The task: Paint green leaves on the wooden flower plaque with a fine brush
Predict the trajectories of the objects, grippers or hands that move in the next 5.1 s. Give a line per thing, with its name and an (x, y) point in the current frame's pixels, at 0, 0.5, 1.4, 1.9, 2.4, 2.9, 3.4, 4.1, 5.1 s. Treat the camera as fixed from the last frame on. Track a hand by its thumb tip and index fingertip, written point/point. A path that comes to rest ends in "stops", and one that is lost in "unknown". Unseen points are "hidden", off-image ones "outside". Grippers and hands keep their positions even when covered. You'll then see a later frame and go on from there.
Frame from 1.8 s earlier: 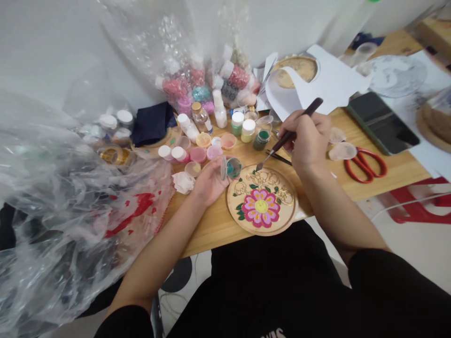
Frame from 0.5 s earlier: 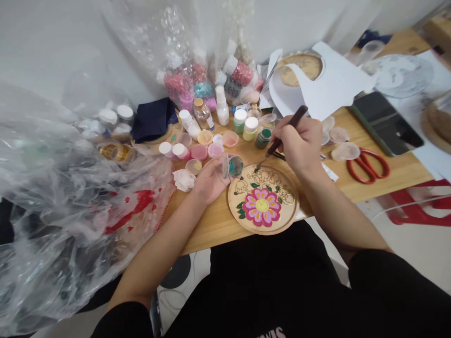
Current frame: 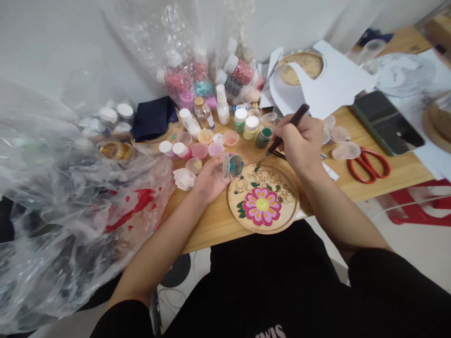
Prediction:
dark-handled palette knife: (282, 137) (282, 137) (282, 138) (281, 139) (280, 139) (291, 129) (278, 137) (275, 132) (284, 135)
right hand: (277, 125)/(274, 139) (277, 126)/(274, 139) (276, 129)/(275, 143) (274, 127)/(273, 141) (273, 128)/(274, 143) (293, 105)/(287, 128) (266, 131)/(265, 141) (275, 110)/(274, 129) (277, 120)/(277, 134)

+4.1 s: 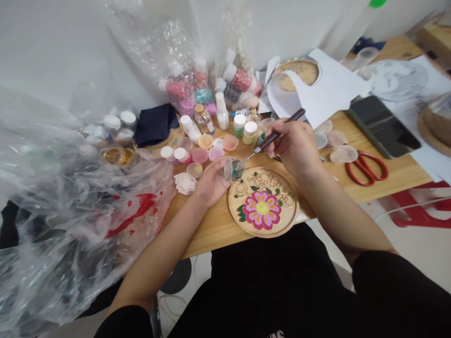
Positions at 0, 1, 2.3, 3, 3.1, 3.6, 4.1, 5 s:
dark-handled palette knife: (273, 137) (282, 140) (279, 141) (280, 140) (280, 140) (281, 140) (279, 141) (287, 134)
right hand: (272, 116)/(272, 134) (275, 125)/(275, 139) (272, 126)/(273, 142) (272, 125)/(271, 139) (275, 126)/(271, 139) (277, 130)/(273, 140) (270, 124)/(270, 139) (288, 122)/(286, 129)

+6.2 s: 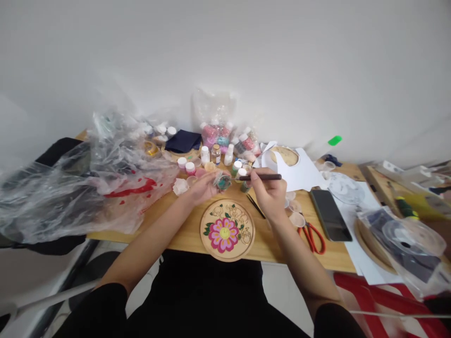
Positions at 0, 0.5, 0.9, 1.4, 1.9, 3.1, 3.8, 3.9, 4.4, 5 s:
dark-handled palette knife: (255, 177) (251, 184) (250, 185) (249, 182) (248, 182) (250, 182) (251, 183) (251, 183) (249, 184) (248, 185)
small clear lidded cup of green paint: (223, 182) (223, 184) (222, 187) (223, 186) (221, 187) (221, 189) (222, 191) stops
left hand: (224, 172)/(228, 176) (223, 177)/(225, 177) (224, 179)/(226, 183) (224, 180)/(222, 182) (223, 179)/(225, 183) (225, 179)/(224, 185) (226, 182)/(227, 187) (226, 182)/(227, 187) (227, 187)/(229, 189) (227, 187)/(228, 191)
right hand: (252, 173)/(247, 178) (250, 182)/(246, 183) (247, 182)/(243, 184) (248, 176)/(245, 182) (252, 175)/(248, 180) (251, 175)/(249, 181) (250, 175)/(248, 182) (250, 175)/(247, 183) (248, 176)/(247, 183) (247, 177)/(245, 185)

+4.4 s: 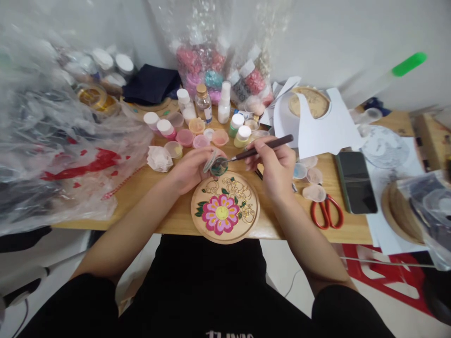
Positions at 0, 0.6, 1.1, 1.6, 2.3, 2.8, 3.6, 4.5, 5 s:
dark-handled palette knife: (255, 151) (254, 154) (262, 155) (260, 158) (257, 151) (273, 155) (268, 160) (265, 171) (265, 171)
right hand: (253, 138)/(251, 149) (251, 141)/(247, 153) (260, 147)/(250, 155) (256, 152)/(248, 158) (263, 142)/(256, 148) (280, 137)/(277, 149) (264, 145)/(260, 163) (257, 169)/(254, 180) (257, 169)/(255, 180)

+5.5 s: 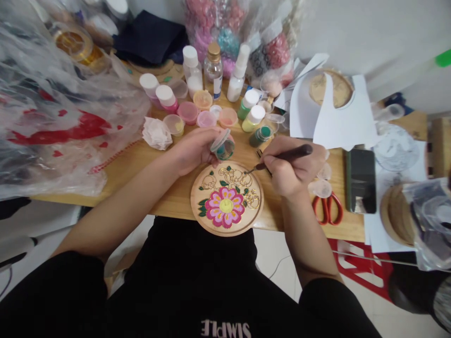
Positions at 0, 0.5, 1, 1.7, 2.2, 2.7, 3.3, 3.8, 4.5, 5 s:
dark-handled palette knife: (278, 161) (277, 161) (278, 160) (277, 161) (279, 162) (279, 162) (302, 147) (270, 139) (269, 135) (286, 143)
right hand: (268, 156)/(265, 169) (266, 156)/(264, 169) (269, 156)/(266, 169) (267, 157)/(266, 170) (267, 157)/(266, 170) (268, 156)/(266, 168) (297, 138)/(287, 149) (267, 131)/(256, 141) (277, 125)/(269, 131) (298, 122)/(292, 134)

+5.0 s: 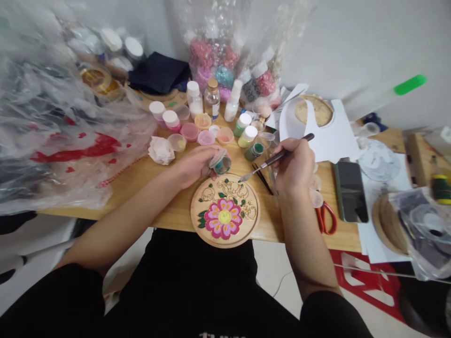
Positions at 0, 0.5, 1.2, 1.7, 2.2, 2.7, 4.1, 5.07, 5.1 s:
right hand: (285, 140)/(281, 151) (283, 134)/(272, 158) (275, 138)/(266, 161) (276, 142)/(266, 160) (279, 141)/(269, 160) (271, 149)/(264, 165) (268, 158)/(265, 169) stops

